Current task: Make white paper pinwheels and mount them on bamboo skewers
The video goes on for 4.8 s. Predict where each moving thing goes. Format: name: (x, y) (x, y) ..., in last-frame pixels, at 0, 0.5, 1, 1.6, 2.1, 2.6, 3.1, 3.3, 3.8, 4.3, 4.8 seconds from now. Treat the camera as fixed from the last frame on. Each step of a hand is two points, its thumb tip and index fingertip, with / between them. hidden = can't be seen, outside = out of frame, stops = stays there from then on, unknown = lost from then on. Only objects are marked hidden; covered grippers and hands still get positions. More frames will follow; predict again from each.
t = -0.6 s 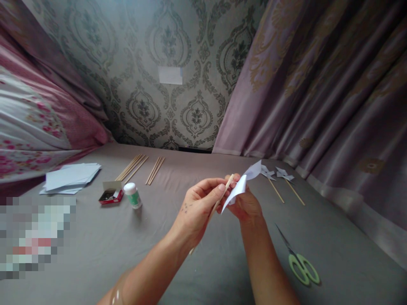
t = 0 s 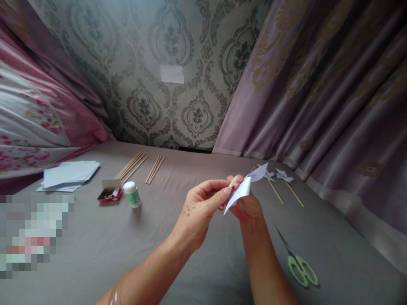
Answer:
white paper pinwheel head: (245, 186) (247, 184) (251, 187) (251, 186) (233, 175) (223, 174) (238, 170) (228, 167) stops
bamboo skewer: (221, 202) (226, 193) (232, 189) (232, 190) (218, 199) (207, 206) (219, 198) (218, 194) (213, 190) stops
left hand: (235, 189)/(233, 186) (237, 190)/(234, 187) (237, 191)/(235, 189) (237, 191)/(235, 190) (232, 190)/(227, 186) (222, 188)/(217, 184) (226, 200)/(224, 196) (223, 198)/(221, 195) (216, 194)/(216, 192) stops
right hand: (241, 186)/(237, 189) (240, 186)/(237, 187) (240, 186)/(241, 189) (239, 186)/(240, 189) (232, 181)/(232, 178) (222, 175)/(221, 173) (239, 169)/(237, 167) (251, 167)/(245, 163) (245, 186)/(237, 173) (236, 203)/(227, 194) (230, 210)/(217, 202)

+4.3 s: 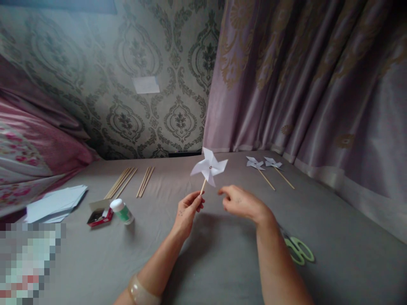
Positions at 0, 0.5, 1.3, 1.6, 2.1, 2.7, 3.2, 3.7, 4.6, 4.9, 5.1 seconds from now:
white paper pinwheel head: (210, 167) (211, 168) (211, 168) (216, 171) (218, 172) (214, 169) (210, 168) (178, 164) (179, 166) (214, 160) (229, 157)
bamboo skewer: (202, 191) (202, 191) (202, 191) (205, 193) (205, 193) (203, 192) (201, 191) (190, 191) (193, 186) (224, 178) (237, 175)
left hand: (204, 195)/(205, 193) (204, 196)/(205, 193) (205, 196)/(206, 194) (206, 197)/(207, 195) (206, 197)/(208, 196) (204, 197)/(205, 195) (203, 196)/(204, 193) (193, 190)/(191, 189) (189, 189)/(188, 188) stops
right hand: (226, 200)/(217, 192) (219, 207)/(207, 202) (226, 206)/(215, 200) (235, 186)/(227, 171) (237, 177)/(234, 156) (233, 196)/(225, 186) (224, 213)/(212, 210) (195, 204)/(197, 210) (201, 196)/(200, 197) (230, 188)/(229, 189) (241, 184)/(242, 184)

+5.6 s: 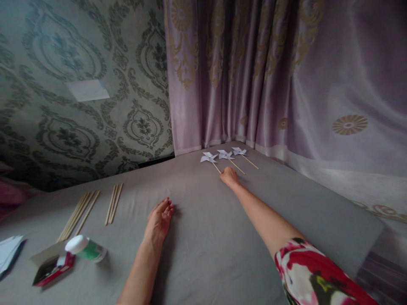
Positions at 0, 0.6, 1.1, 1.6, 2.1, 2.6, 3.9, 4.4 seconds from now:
left hand: (169, 202)/(168, 199) (169, 201)/(168, 199) (168, 202)/(168, 199) (169, 201)/(168, 199) (168, 202)/(168, 199) (170, 201)/(167, 199) (183, 209)/(182, 204) (174, 248)/(179, 242)

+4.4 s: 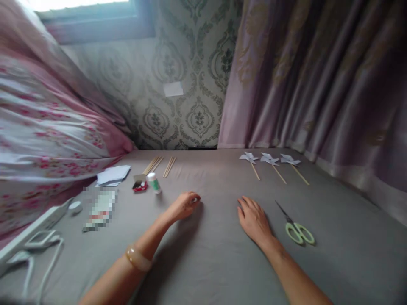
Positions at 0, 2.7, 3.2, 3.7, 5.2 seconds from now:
white paper square: (113, 175) (99, 164) (104, 160) (150, 168) (215, 183)
green-handled scissors: (295, 227) (295, 227) (295, 227) (295, 227) (254, 199)
left hand: (199, 204)/(203, 202) (91, 171)/(92, 169) (99, 172)/(95, 173) (142, 181)/(139, 180) (200, 187)/(202, 183)
right hand: (240, 207)/(237, 200) (238, 212)/(237, 210) unknown

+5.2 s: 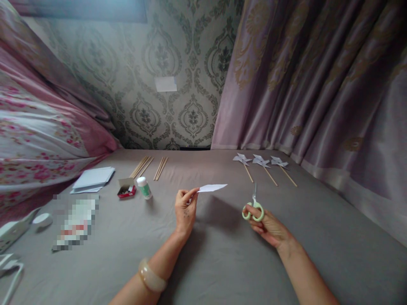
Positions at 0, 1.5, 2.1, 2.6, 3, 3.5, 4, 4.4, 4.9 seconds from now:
white paper square: (212, 188) (199, 184) (201, 184) (198, 183) (196, 180) (200, 171) (203, 169) stops
green-handled scissors: (254, 206) (232, 200) (230, 203) (227, 202) (229, 202) (217, 203) (214, 206) (216, 205) (217, 204)
left hand: (197, 193)/(199, 189) (203, 196)/(199, 195) (206, 196)/(198, 197) (205, 195)/(196, 199) (203, 193)/(194, 197) (206, 179)/(199, 185) (207, 180)/(202, 187) (210, 181)/(206, 188) (209, 180)/(207, 187)
right hand: (247, 206)/(245, 213) (228, 208)/(231, 211) (229, 208)/(232, 210) (224, 209)/(230, 210) (222, 206)/(229, 216) (209, 198)/(215, 210) (205, 209)/(214, 217) (207, 206)/(216, 215) (209, 206)/(218, 216)

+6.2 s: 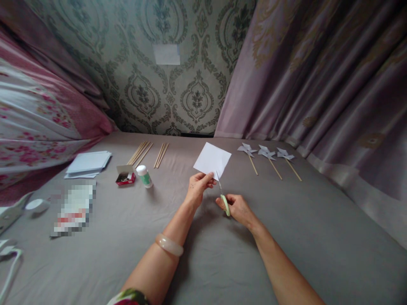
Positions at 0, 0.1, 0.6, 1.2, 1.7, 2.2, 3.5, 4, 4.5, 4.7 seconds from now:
white paper square: (212, 161) (213, 161) (212, 160) (214, 161) (219, 164) (219, 164) (228, 179) (238, 170) (233, 170) (229, 165)
green-handled scissors: (223, 197) (223, 196) (224, 197) (225, 197) (228, 198) (226, 195) (257, 184) (258, 186) (252, 187) (249, 187)
left hand: (215, 173)/(213, 178) (215, 173)/(213, 178) (216, 173)/(213, 178) (217, 174)/(215, 180) (221, 177)/(219, 183) (220, 176)/(217, 183) (215, 183)/(215, 187) (228, 179)/(225, 182) (235, 185)/(230, 186) (230, 179)/(224, 182)
right hand: (215, 200)/(224, 208) (214, 200)/(224, 208) (214, 200)/(224, 208) (216, 199)/(224, 208) (218, 197)/(225, 206) (219, 197)/(225, 206) (245, 181)/(245, 186) (245, 180)/(249, 191) (240, 182)/(243, 191) (241, 179)/(240, 190)

